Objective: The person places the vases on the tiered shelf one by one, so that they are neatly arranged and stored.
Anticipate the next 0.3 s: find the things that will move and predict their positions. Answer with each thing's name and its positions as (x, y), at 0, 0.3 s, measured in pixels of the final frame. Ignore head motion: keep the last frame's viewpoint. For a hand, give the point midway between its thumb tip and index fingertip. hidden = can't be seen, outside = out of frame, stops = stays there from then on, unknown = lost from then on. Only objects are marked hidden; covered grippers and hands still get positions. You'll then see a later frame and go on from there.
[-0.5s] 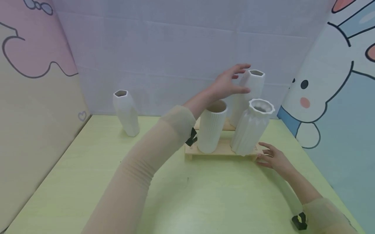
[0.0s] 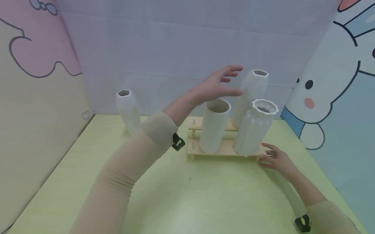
left hand: (242, 81) (229, 81)

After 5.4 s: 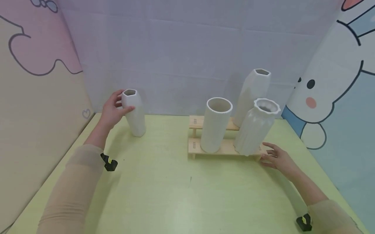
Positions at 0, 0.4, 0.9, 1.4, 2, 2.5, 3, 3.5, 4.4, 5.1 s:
white faceted vase with pentagonal mouth: (134, 113) (138, 114) (141, 110) (146, 104) (157, 96) (169, 88) (184, 85) (200, 88) (213, 93) (216, 93)
left hand: (128, 98) (131, 98) (134, 93) (138, 85) (150, 75) (164, 66) (180, 63) (197, 66) (212, 75) (215, 76)

